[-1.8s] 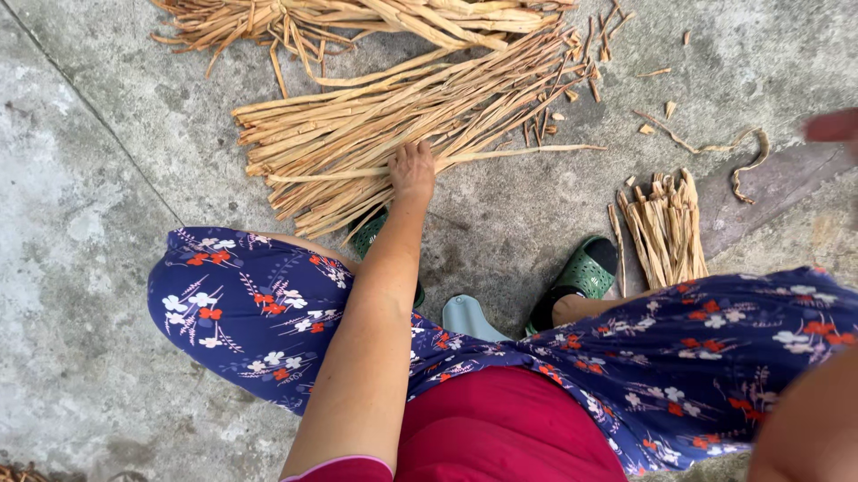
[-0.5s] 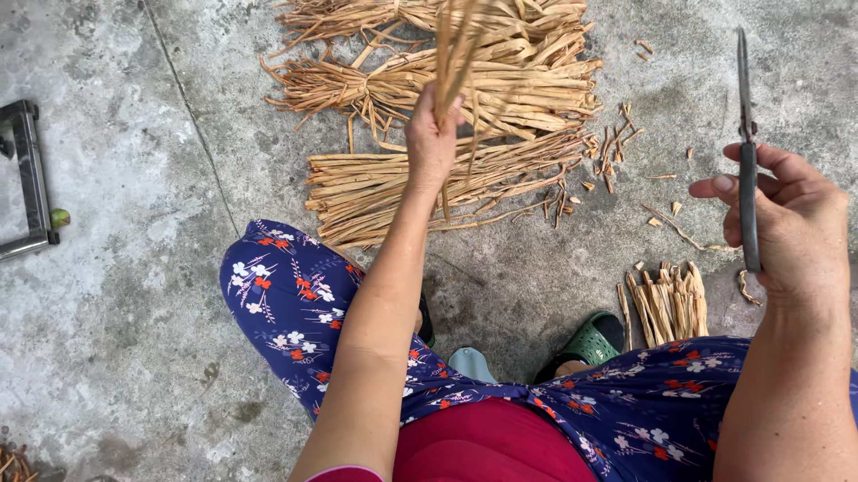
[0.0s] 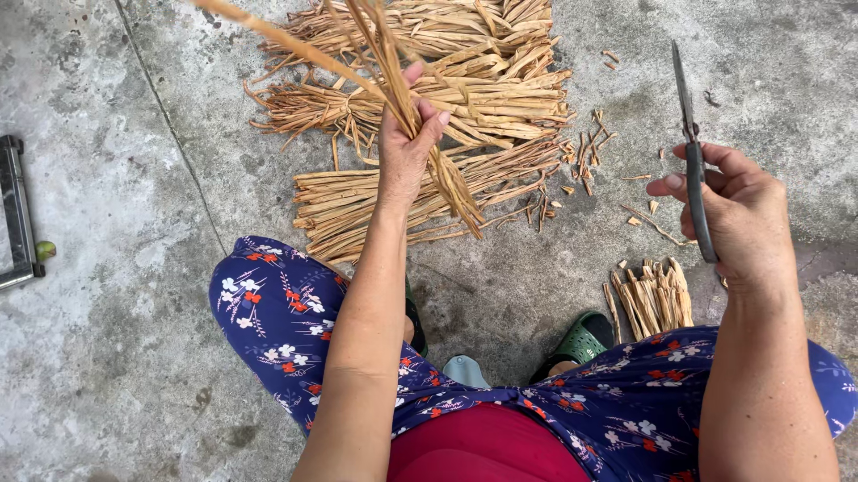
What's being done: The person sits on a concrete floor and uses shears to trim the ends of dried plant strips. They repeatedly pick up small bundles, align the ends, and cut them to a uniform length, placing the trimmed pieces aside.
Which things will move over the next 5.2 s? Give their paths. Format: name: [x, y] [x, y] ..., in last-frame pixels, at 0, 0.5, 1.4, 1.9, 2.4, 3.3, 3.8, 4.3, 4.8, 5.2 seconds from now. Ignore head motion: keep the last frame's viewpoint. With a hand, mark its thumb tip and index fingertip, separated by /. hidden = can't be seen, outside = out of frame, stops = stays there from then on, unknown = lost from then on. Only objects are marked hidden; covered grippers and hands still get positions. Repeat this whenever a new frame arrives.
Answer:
large dark metal shears: [693, 150] [674, 158] [786, 146] outside [815, 147] [624, 171] [646, 177] [684, 166] [650, 198] [615, 194]
small bunch of dried plant strips: [399, 96] [389, 107] [504, 254] [514, 145] [487, 115] [469, 97] [475, 106] [481, 115] [462, 109] [466, 114]
left hand: [446, 120]/[422, 76] [417, 104]/[424, 111] [484, 284]/[493, 268] [508, 174]/[489, 178] [537, 160]/[540, 148] [503, 93]/[507, 94] [511, 117]/[509, 108] [511, 149]/[510, 136] [499, 129]/[498, 116] [508, 133]/[504, 119]
right hand: [669, 177]/[680, 150] [655, 181]/[664, 157] [748, 160]/[758, 142] [823, 157]/[835, 141] [780, 159]/[785, 145] [598, 204]/[625, 155] [613, 203]/[637, 156] [644, 194]/[672, 150] [619, 206]/[636, 174] [589, 215]/[606, 177]

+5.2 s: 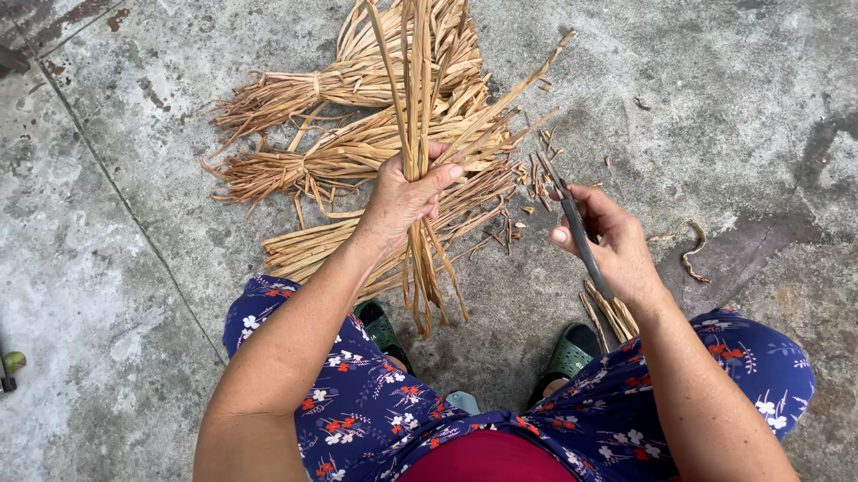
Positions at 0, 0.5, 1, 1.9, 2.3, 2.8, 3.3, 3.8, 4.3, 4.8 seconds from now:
large dark metal shears: [570, 210] [566, 219] [589, 205] [591, 193] [604, 184] [598, 185] [612, 182] [612, 185] [597, 192] [621, 183]
small bunch of dried plant strips: [416, 161] [414, 160] [426, 158] [444, 176] [443, 182] [457, 191] [444, 192] [438, 195] [440, 199] [446, 204]
left hand: [458, 172]/[452, 158] [455, 168]/[448, 155] [446, 156]/[467, 178] [459, 183]/[448, 220] [448, 191]/[456, 207] [457, 209]/[456, 197] [453, 206]/[451, 201] [451, 208]/[447, 206] [453, 214]/[448, 210] [454, 222]/[450, 214]
right hand: [549, 234]/[559, 195] [544, 247]/[554, 210] [558, 236]/[578, 190] [560, 227]/[573, 196] [577, 218]/[587, 188] [578, 208]/[575, 193] [581, 202]/[585, 196] [585, 201]/[592, 187] [563, 219]/[582, 188] [581, 206]/[602, 179]

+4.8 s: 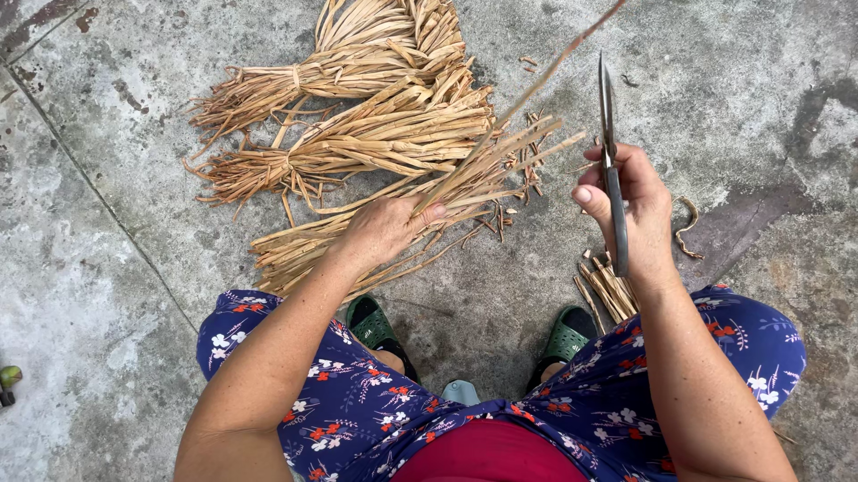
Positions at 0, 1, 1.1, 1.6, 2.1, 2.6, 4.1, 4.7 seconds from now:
large dark metal shears: [610, 163] [618, 147] [611, 150] [605, 152] [527, 166] [633, 146] [652, 129] [638, 147]
small bunch of dried plant strips: [436, 194] [454, 178] [458, 180] [472, 174] [501, 131] [585, 144] [439, 229] [451, 240]
left hand: [444, 211]/[440, 204] [492, 183]/[480, 185] [494, 188]/[485, 188] [510, 182]/[500, 187] [521, 141]/[531, 175] [603, 238]/[583, 226] [461, 238]/[470, 250] [477, 255]/[487, 239]
right hand: [571, 188]/[591, 160] [590, 153]/[594, 147] [581, 158]/[587, 151] [570, 167]/[583, 157] [496, 205]/[512, 166] [608, 130]/[608, 126] [591, 170]/[616, 129] [562, 193]/[596, 143]

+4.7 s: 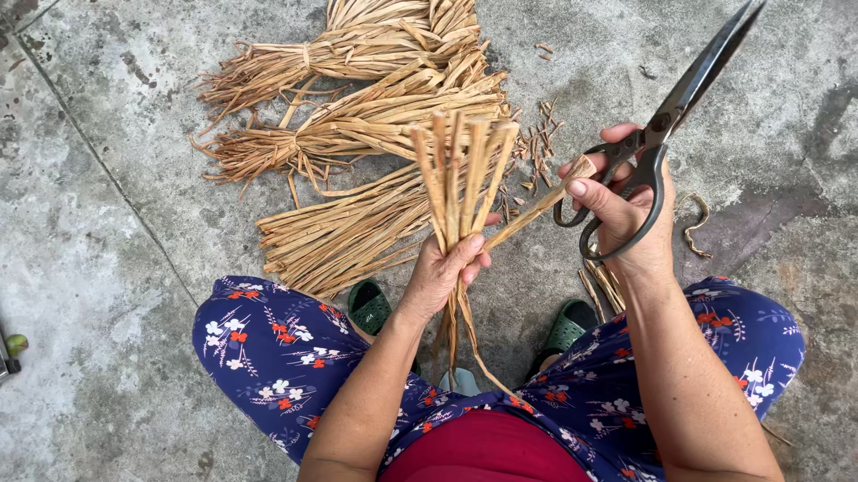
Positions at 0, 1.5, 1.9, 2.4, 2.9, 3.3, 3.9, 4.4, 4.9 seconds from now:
large dark metal shears: [653, 139] [535, 201] [590, 177] [553, 174] [585, 155] [596, 162] [597, 161] [587, 163] [559, 195]
small bunch of dried plant strips: [456, 228] [478, 233] [477, 234] [496, 236] [506, 242] [494, 247] [484, 245] [480, 239] [460, 236]
left hand: [481, 244]/[493, 228] [494, 234]/[503, 222] [490, 232]/[506, 221] [511, 251]/[517, 231] [505, 257]/[513, 215] [510, 269]/[523, 248] [515, 263]/[504, 236] [500, 241]/[508, 236] [471, 224]/[477, 219]
right hand: [571, 184]/[609, 134] [506, 225]/[518, 196] [543, 194]/[559, 180] [513, 201]/[532, 167] [531, 191]/[557, 151] [551, 208]/[552, 160] [538, 195]/[561, 160] [536, 193]/[558, 162] [516, 213]/[547, 161]

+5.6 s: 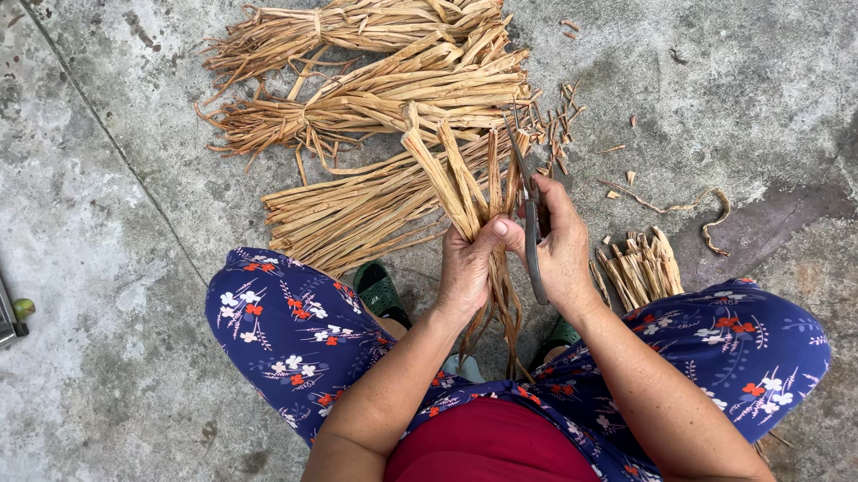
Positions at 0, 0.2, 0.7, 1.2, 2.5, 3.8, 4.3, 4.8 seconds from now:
large dark metal shears: [530, 201] [534, 198] [586, 192] [585, 169] [635, 160] hidden [661, 164] [659, 165]
small bunch of dried plant strips: [484, 228] [487, 225] [491, 227] [505, 236] [527, 232] [383, 191] [515, 249] [505, 243]
left hand: [499, 225]/[505, 214] [501, 226]/[506, 210] [511, 228]/[515, 214] [514, 233]/[535, 248] [534, 250]/[518, 197] [408, 174]/[405, 178] [545, 252]/[552, 233] [530, 243]/[531, 231]
right hand: [494, 223]/[527, 180] [502, 220]/[521, 189] [535, 204]/[562, 174] [537, 192]/[563, 157] [569, 177]/[607, 143] unknown

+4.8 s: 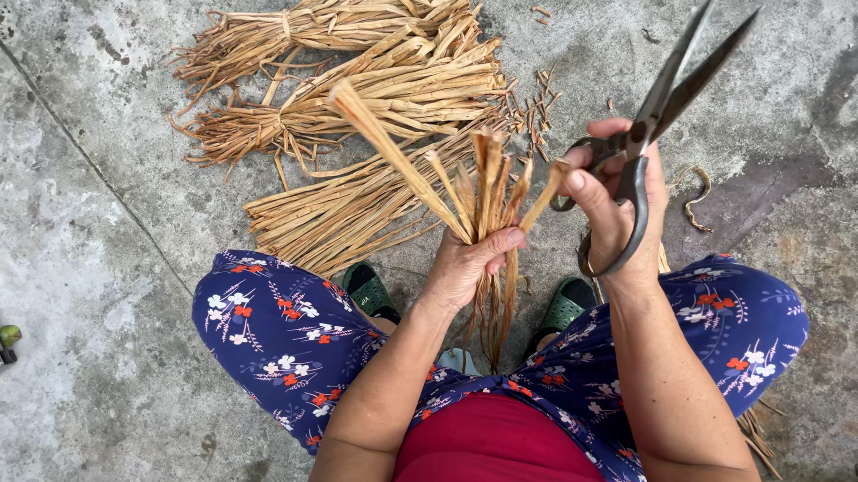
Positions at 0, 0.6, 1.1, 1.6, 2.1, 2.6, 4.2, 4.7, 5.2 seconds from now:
large dark metal shears: [634, 145] [538, 193] [533, 195] [611, 155] [660, 158] [599, 212] outside hidden hidden
small bunch of dried plant strips: [489, 234] [475, 221] [474, 219] [474, 207] [482, 209] [485, 221] hidden hidden hidden
left hand: [514, 232]/[515, 221] [495, 214]/[494, 203] [494, 211]/[494, 201] [498, 215]/[498, 209] [495, 225]/[483, 211] [510, 238]/[500, 203] [509, 177]/[498, 114] [414, 175]/[411, 167] [391, 217]/[387, 206]
right hand: [567, 176]/[598, 133] [500, 233]/[520, 174] [503, 222]/[515, 197] [563, 184]/[585, 134] [605, 210]/[643, 124] [586, 233]/[598, 176] [761, 187]/[820, 135] [657, 339]/[672, 312] [700, 307]/[715, 274]

